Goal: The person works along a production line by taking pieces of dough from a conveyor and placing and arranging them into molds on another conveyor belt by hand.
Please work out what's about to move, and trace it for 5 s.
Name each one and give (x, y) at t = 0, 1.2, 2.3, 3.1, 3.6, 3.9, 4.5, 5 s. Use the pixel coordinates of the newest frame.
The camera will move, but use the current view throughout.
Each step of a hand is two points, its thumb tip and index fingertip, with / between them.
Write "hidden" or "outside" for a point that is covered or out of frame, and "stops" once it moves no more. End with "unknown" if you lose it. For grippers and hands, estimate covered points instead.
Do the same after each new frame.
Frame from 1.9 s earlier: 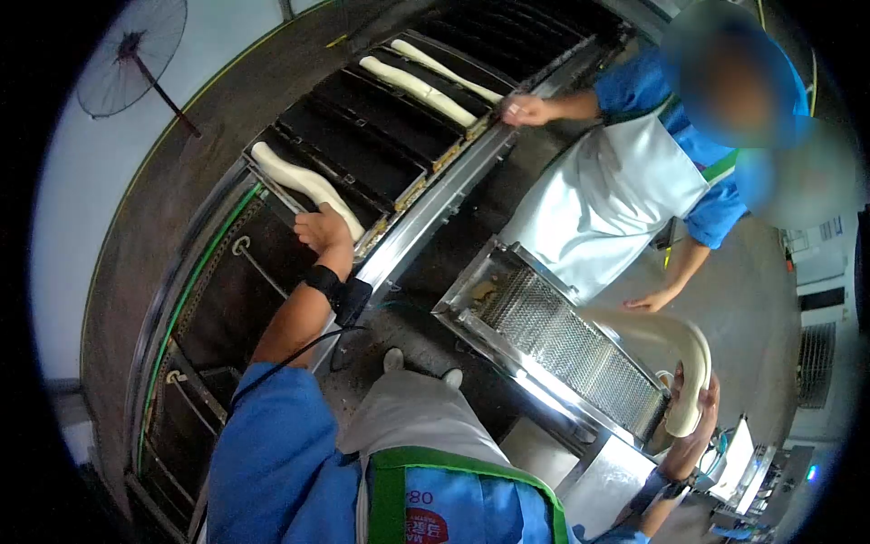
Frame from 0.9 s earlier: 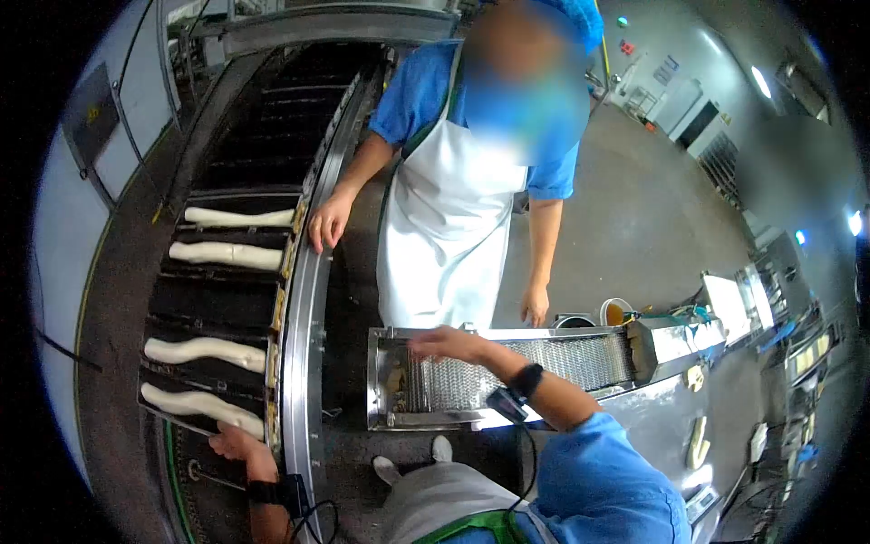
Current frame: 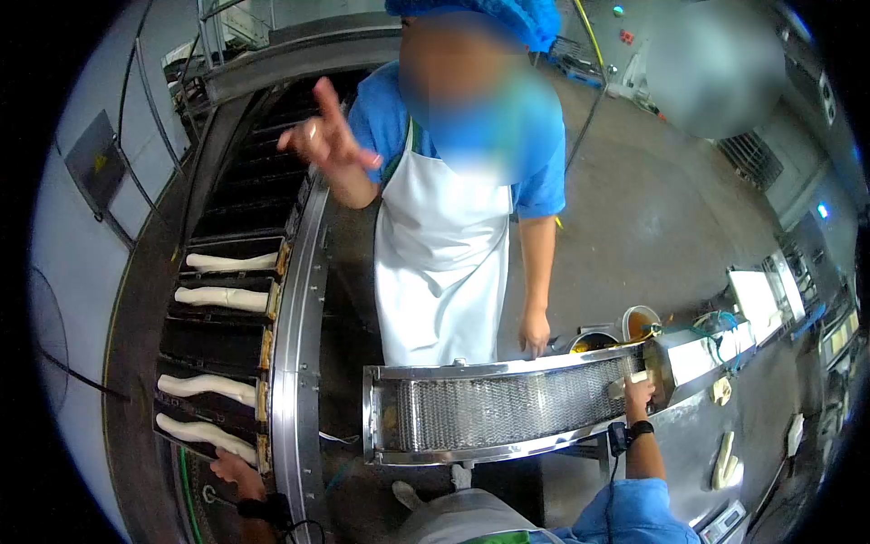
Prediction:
long dough roll: (631, 382) (371, 395) (230, 486) (230, 486) (230, 486) hidden hidden hidden
black slotted mold tray: (220, 348) (208, 434) (222, 514) stops
left hand: (215, 450)/(221, 462) (240, 537)/(237, 538) (191, 476)/(179, 457) (174, 463)/(165, 446) (222, 475)/(210, 455) (254, 480)/(245, 470) (254, 491)/(242, 470) (275, 502)/(259, 480)
right hand: (624, 376)/(645, 382) (426, 498)/(400, 438) (522, 405)/(511, 391) (524, 403)/(512, 355) (566, 412)/(562, 376) (544, 410)/(537, 376) (571, 408)/(570, 375) (593, 418)/(596, 388)

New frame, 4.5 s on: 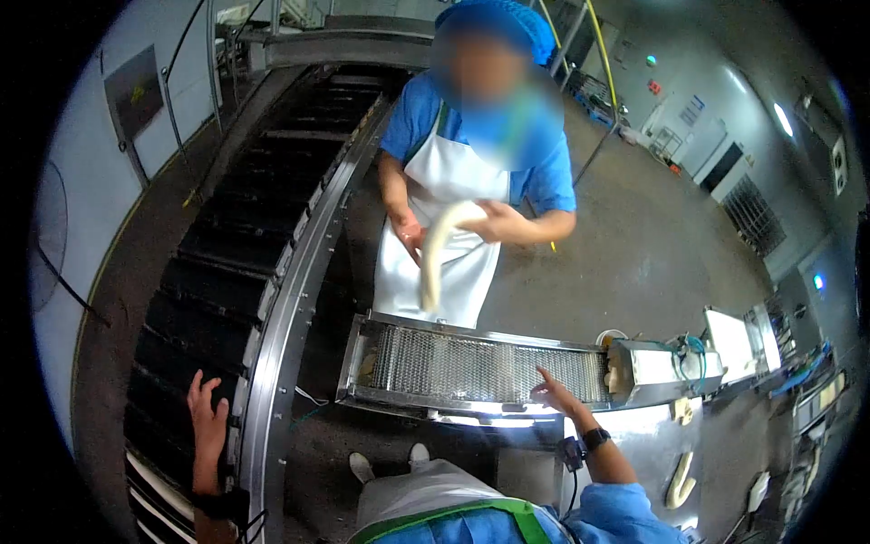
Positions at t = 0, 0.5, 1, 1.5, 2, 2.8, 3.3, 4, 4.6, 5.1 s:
long dough roll: hidden (595, 402) (595, 402) (581, 395) (568, 394) (198, 347) (202, 305) (236, 273) stops
black slotted mold tray: hidden hidden (290, 335) (290, 335) (213, 402) (145, 387) (161, 310) (310, 295) (283, 274) (282, 273)
left hand: (221, 406)/(215, 384) (238, 421)/(229, 396) (259, 402)/(246, 377) (262, 402)/(245, 392) (209, 437)/(185, 438) (200, 446)/(194, 436) (203, 422)/(202, 413) (254, 370)/(251, 358) (236, 356)/(233, 349) (226, 348)/(222, 364)
right hand: (532, 399)/(537, 368) (552, 413)/(560, 386) (561, 410)/(565, 390) (599, 400)/(604, 381) (587, 390)/(585, 375) (242, 334)/(247, 326) (246, 326)/(247, 319) (550, 374)/(552, 367) (606, 386)/(612, 390) (614, 376)/(620, 382)

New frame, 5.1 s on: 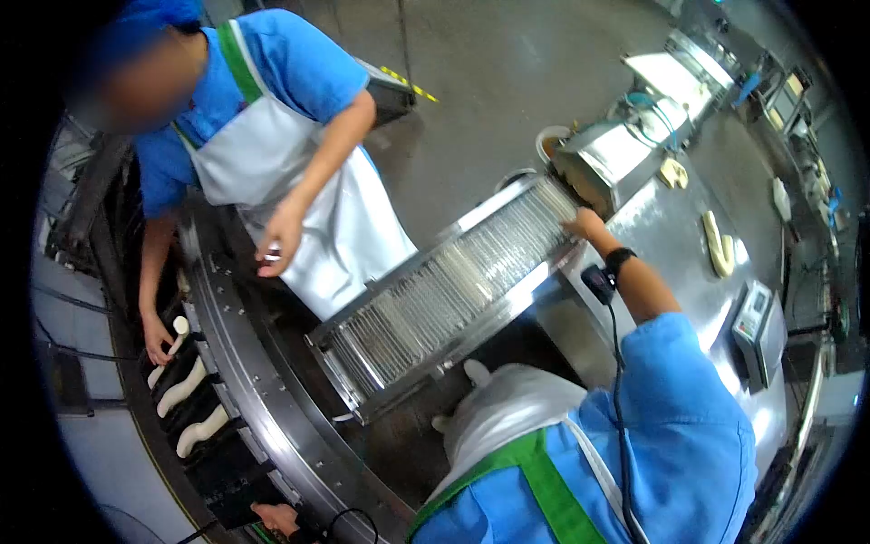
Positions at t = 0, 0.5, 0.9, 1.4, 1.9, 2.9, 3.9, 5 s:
long dough roll: hidden hidden (571, 260) (494, 438) (247, 542) (250, 532) stops
black slotted mold tray: (207, 435) (192, 453) (199, 475) (221, 501) (230, 531) (191, 452) (179, 432) (181, 489)
left hand: (252, 499)/(264, 508) (249, 528)/(269, 529) (257, 533)/(274, 535) (271, 528)/(285, 535) outside/(287, 538) (247, 494)/(260, 500) (232, 495)/(241, 509) (258, 529)/outside
right hand: (564, 225)/(577, 224) (567, 210)/(584, 214) (580, 248)/(586, 241) (585, 369)/(558, 328) outside/(249, 535) (227, 390)/(183, 352) (555, 249)/(562, 249) (562, 231)/(578, 225)

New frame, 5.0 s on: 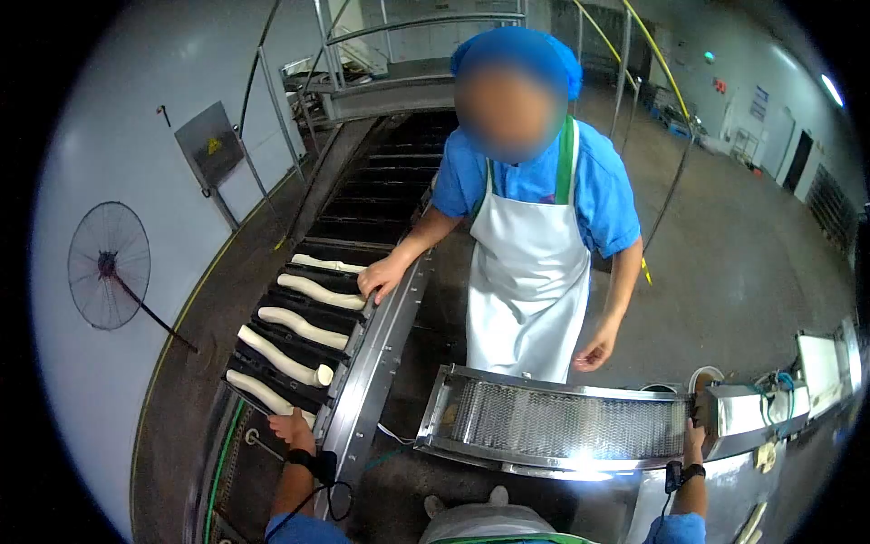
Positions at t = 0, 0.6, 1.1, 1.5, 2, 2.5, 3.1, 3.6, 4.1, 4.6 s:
long dough roll: hidden hidden hidden (660, 434) (660, 434) (616, 442) (664, 383) (633, 361) (609, 362) (588, 364)
black slotted mold tray: (299, 335) (336, 339) (311, 372) (332, 384) (282, 466) (282, 466) (282, 466) (282, 466) hidden hidden
left hand: (295, 410)/(271, 417) (312, 407)/(303, 414) (301, 435)/(292, 445) (298, 446)/(283, 449) (273, 439)/(258, 432) (267, 462)/(254, 446) (287, 429)/(286, 414) (482, 419)/(486, 398) (609, 346)/(607, 344) (598, 353)/(596, 356)
right hand: (684, 415)/(694, 420) (664, 400)/(673, 399) (661, 429)/(655, 428) (674, 421)/(670, 419) (645, 450)/(643, 440) (607, 440)/(602, 441) (681, 389)/(670, 380) (650, 346)/(642, 338) (623, 352)/(614, 350) (604, 362)/(595, 360)

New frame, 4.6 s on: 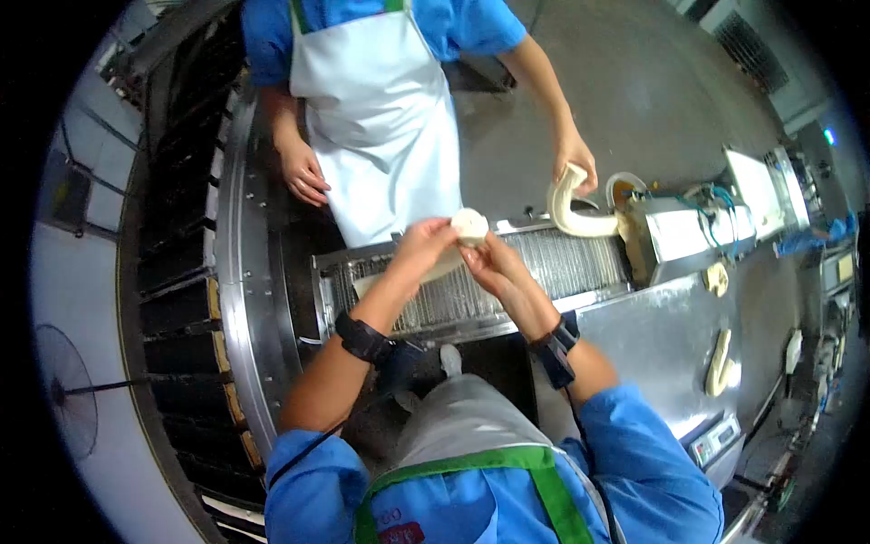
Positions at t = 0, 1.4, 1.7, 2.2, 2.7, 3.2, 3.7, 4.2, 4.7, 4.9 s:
long dough roll: (449, 250) (379, 320) (344, 355) (330, 365) (322, 362) (171, 286) (210, 318) (206, 324) (225, 407) (225, 407)
black slotted mold tray: hidden hidden hidden (98, 407) (98, 407) (98, 407) (98, 407) (98, 407) (257, 226) (265, 238)
left hand: (460, 231)/(463, 230) (330, 376)/(353, 345) (252, 384)/(272, 354) (244, 372)/(255, 355) (236, 378)/(244, 357) (142, 343)/(156, 337) (186, 339)/(188, 335) (197, 343)/(197, 332) (287, 382)/(267, 354) (287, 386)/(275, 359)
right hand: (480, 232)/(468, 231) (420, 426)/(408, 367) (432, 430)/(426, 392) (389, 445)/(381, 394) (354, 439)/(351, 388) (182, 301)/(177, 272) (386, 354)/(390, 342) (433, 315)/(435, 303) (610, 238)/(606, 238) (636, 226)/(640, 215)

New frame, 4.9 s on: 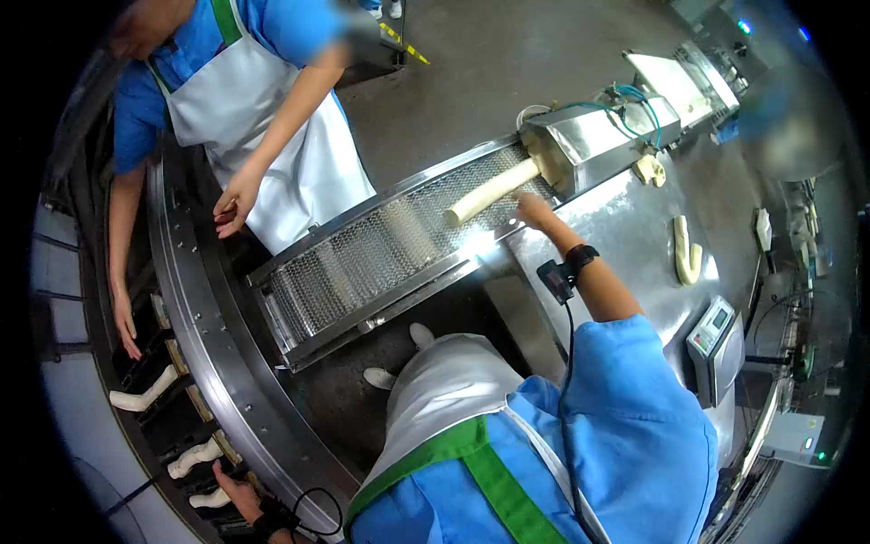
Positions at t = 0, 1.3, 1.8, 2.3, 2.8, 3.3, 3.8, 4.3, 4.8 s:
long dough roll: (493, 192) outside (202, 515) (178, 493) (181, 466) stops
black slotted mold tray: (156, 394) outside outside (177, 537) (189, 496) (192, 484) outside outside outside
left hand: (236, 480)/(219, 462) outside outside (236, 541)/(230, 534) (242, 519)/(233, 513) (233, 517)/(239, 507) outside (223, 503)/(216, 502) outside
right hand: (508, 212)/(512, 196) outside/(189, 543) (223, 508)/(211, 501) (194, 480)/(194, 477) (346, 391)/(333, 376) (495, 282)/(503, 269) (517, 327)/(522, 324) (500, 318)/(502, 311) (457, 313)/(470, 315)

